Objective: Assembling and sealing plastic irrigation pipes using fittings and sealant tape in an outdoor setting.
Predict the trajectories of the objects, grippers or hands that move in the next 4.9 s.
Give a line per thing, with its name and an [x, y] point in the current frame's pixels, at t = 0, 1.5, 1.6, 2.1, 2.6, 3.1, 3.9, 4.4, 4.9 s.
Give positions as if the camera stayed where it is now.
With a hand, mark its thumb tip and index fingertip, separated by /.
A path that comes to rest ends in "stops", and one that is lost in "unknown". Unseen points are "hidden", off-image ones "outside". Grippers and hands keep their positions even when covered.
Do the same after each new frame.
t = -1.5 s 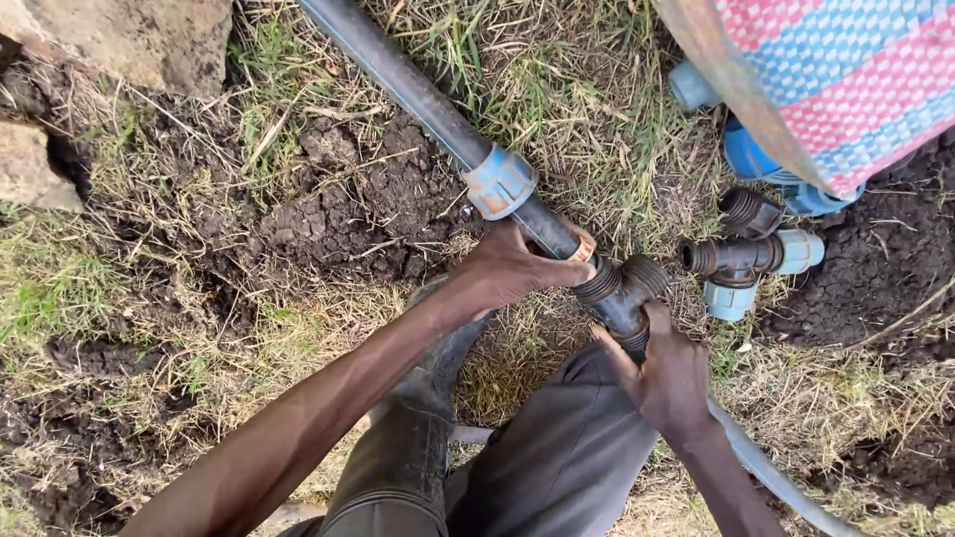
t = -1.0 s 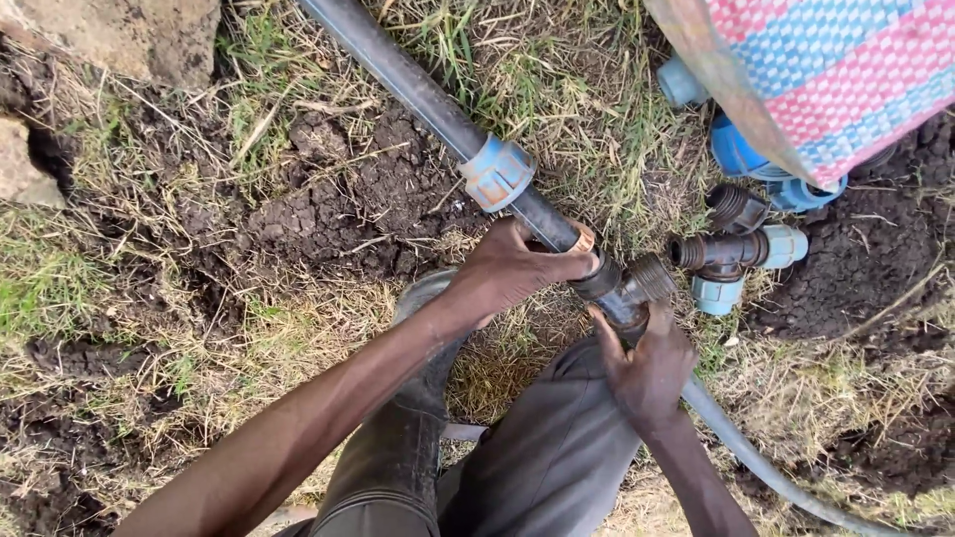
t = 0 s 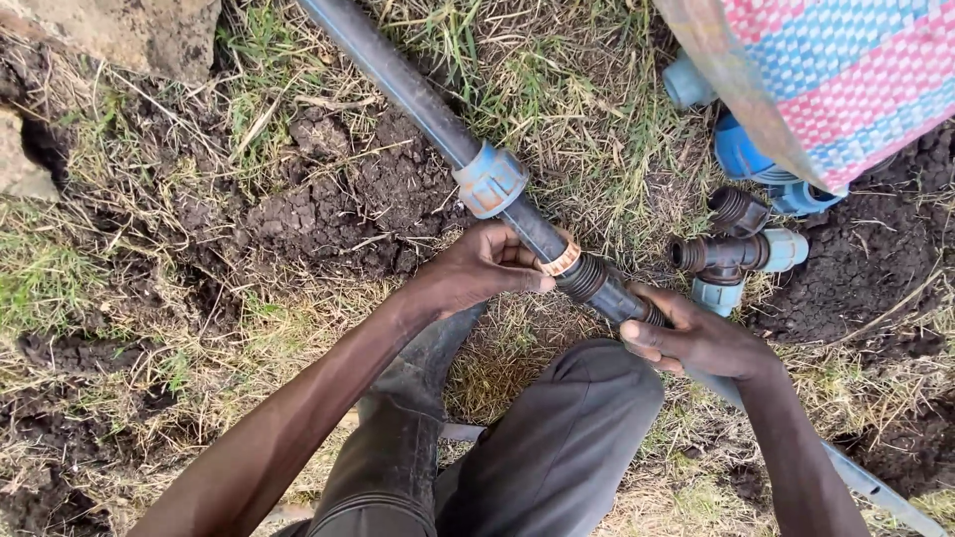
black pipe with blue stripe: [406, 90] [384, 88] [386, 90] [408, 119] [442, 135] [442, 127] [431, 155] [416, 172] [377, 86]
plain grey pipe: [851, 473] [725, 500] [713, 514] outside outside outside outside outside outside
bare black threaded tee fitting: [612, 298] [533, 311] [520, 328] [529, 468] [551, 424] [535, 468] [541, 449] [544, 464] [635, 423]
mud-stained light blue compression nut: [491, 182] [492, 180] [493, 182] [493, 186] [497, 182] [498, 175] [488, 207] [486, 231] [505, 212]
left hand: [547, 290]/[553, 250] [541, 282]/[560, 240] [540, 285]/[560, 253] [543, 284]/[558, 257] [542, 274]/[556, 246] [538, 256]/[544, 236] [540, 284]/[544, 269] [532, 292]/[580, 291] [560, 302]/[595, 261]
right hand: [629, 339]/[617, 290] [536, 293]/[594, 266] [529, 295]/[585, 286] [545, 319]/[563, 306] [536, 282]/[599, 262] [539, 283]/[588, 276] [543, 284]/[588, 272] [526, 331]/[600, 261] [558, 318]/[599, 271]

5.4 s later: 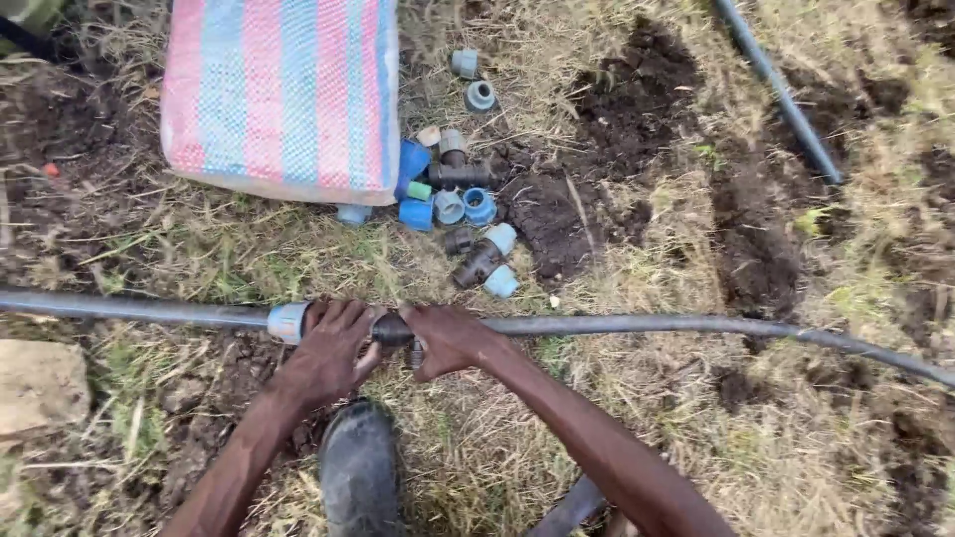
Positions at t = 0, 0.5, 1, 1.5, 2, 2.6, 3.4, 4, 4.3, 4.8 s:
black pipe with blue stripe: [157, 312] [111, 307] [124, 307] [132, 303] [152, 309] stops
plain grey pipe: [649, 324] [541, 324] [553, 321] [565, 313] [560, 332] [560, 332] [560, 332] [560, 332] [560, 332] [572, 344]
bare black threaded tee fitting: [395, 331] [371, 333] [385, 327] [395, 322] [444, 335] [444, 335] [444, 335] [444, 335] [444, 335] [447, 361]
short black threaded adapter: [458, 239] [458, 239] [458, 239] [458, 239] [459, 235] [455, 328] [428, 406] [440, 393] stops
left hand: [380, 346]/[385, 306] [368, 345]/[377, 315] [373, 345]/[375, 313] [376, 344]/[384, 312] [395, 354]/[388, 327] [410, 393]/[412, 371] [422, 430]/[412, 392] [407, 420]/[411, 405] [403, 419]/[409, 403] [434, 432]/[401, 378]
right hand: [416, 385]/[397, 326] [411, 390]/[412, 341] [410, 375]/[417, 324] [423, 376]/[413, 324] [464, 245]/[458, 210] [465, 351]/[450, 313] [447, 428]/[418, 393] [464, 410]/[447, 386] [476, 360]/[469, 346] [500, 369]/[496, 357]

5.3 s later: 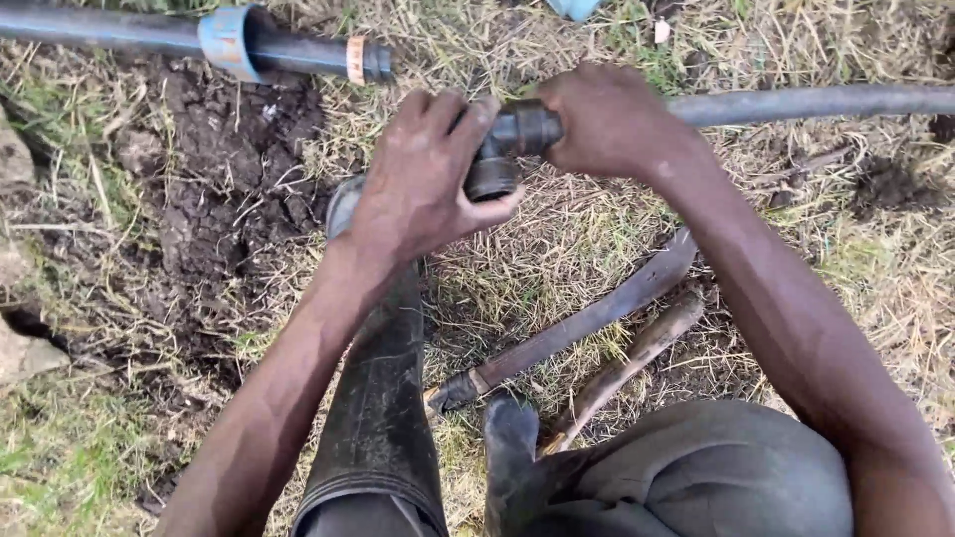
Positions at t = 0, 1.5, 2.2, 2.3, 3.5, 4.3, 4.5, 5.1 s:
black pipe with blue stripe: [75, 25] [75, 25] [75, 25] [75, 25] outside outside stops
plain grey pipe: [761, 106] [700, 93] [687, 94] [687, 95] [654, 101] stops
bare black threaded tee fitting: [500, 137] [370, 213] [392, 196] [400, 196] [459, 214] stops
mud-stained light blue compression nut: [231, 42] [231, 42] [231, 42] [231, 42] [223, 32] [224, 26] [219, 24] [227, 29]
left hand: [512, 189]/[490, 106] [311, 192]/[406, 189] [356, 187]/[380, 178] [368, 194]/[384, 176] [328, 93]/[343, 78] [356, 95]/[347, 74] [341, 89]/[343, 59] [345, 76]/[356, 15]
right hand: [563, 152]/[546, 145] [568, 115]/[564, 114] [571, 117]/[569, 113] [561, 123]/[559, 105] [383, 83]/[374, 31] [382, 78]/[366, 31] [360, 64]/[354, 39] [376, 63]/[357, 30]

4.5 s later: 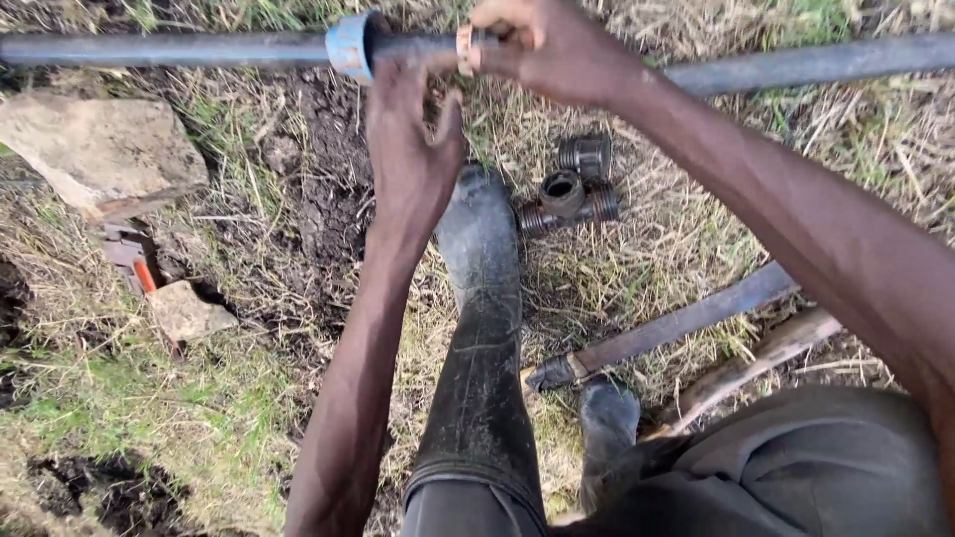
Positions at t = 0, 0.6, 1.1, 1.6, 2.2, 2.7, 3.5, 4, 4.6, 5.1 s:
black pipe with blue stripe: [201, 49] [198, 46] [200, 49] [207, 51] [218, 64] [216, 63] [223, 66] [193, 56] [130, 69] [179, 65]
black rubber sealing ring: [482, 49] [486, 52] [486, 55] [575, 37] [579, 76] stops
orange and white grip ring: [466, 49] [471, 54] [470, 55] [470, 52] [477, 58] [485, 58] [499, 59] [491, 61] [482, 64] [482, 64]
mud-stained light blue compression nut: [351, 46] [356, 46] [357, 48] [359, 48] [367, 54] [365, 54] [366, 56] [350, 48] [359, 55] [365, 61]
left hand: [455, 96]/[458, 68] [458, 78]/[469, 16] [440, 73]/[473, 19] [447, 76]/[480, 24] [523, 64]/[490, 34] [511, 67]/[499, 36] [524, 87]/[513, 41] [512, 80]/[508, 19] [383, 97]/outside [376, 100]/[363, 16]
right hand: [474, 70]/[468, 44] [488, 67]/[471, 34] [491, 73]/[482, 32] [575, 65]/[574, 31] [562, 180]/[530, 147] [552, 196]/[535, 167] [546, 186]/[544, 162] [542, 354]/[542, 340] [685, 395]/[706, 358] [582, 73]/[575, 51]

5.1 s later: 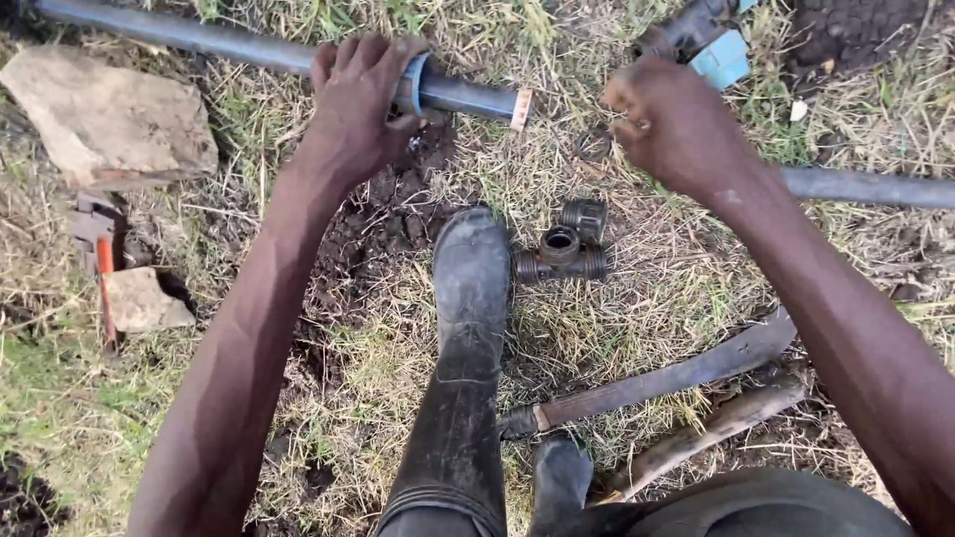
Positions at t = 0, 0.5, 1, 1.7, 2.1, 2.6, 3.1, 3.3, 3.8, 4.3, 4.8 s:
tee fitting with blue caps and green stub: hidden hidden outside outside outside [516, 67] [526, 62] [520, 56] outside outside outside
left hand: [415, 120]/[423, 44] [438, 101]/outside outside [469, 38]/[459, 4] [470, 99]/[459, 64] [501, 205]/[503, 180] [492, 204]/[499, 188] stops
right hand: [607, 133]/[603, 114] [597, 42]/[609, 21] outside outside [572, 36]/[588, 23] [578, 82]/[579, 55] [578, 75]/[585, 46] [562, 67]/[567, 37] outside outside outside

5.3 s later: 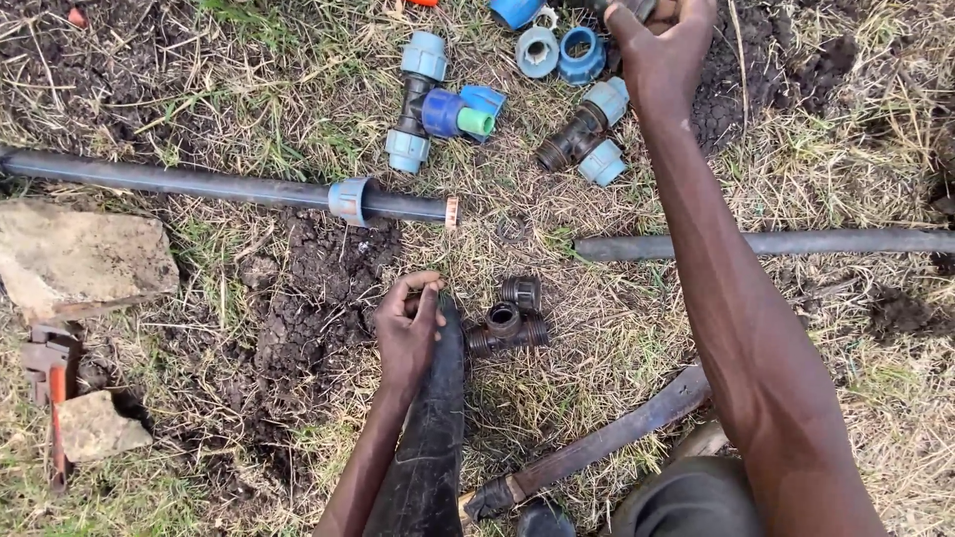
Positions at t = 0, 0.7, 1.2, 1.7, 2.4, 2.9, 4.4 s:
black tee fitting with two light blue caps: [580, 133] [580, 133] [580, 133] [580, 133] [564, 142] [541, 165] [549, 150]
right hand: [611, 12]/[655, 6] [587, 17]/[623, 5] [595, 37]/[579, 25] [600, 73]/[592, 64] [579, 117]/[592, 79] [581, 138]/[597, 107] [600, 123]/[610, 115]

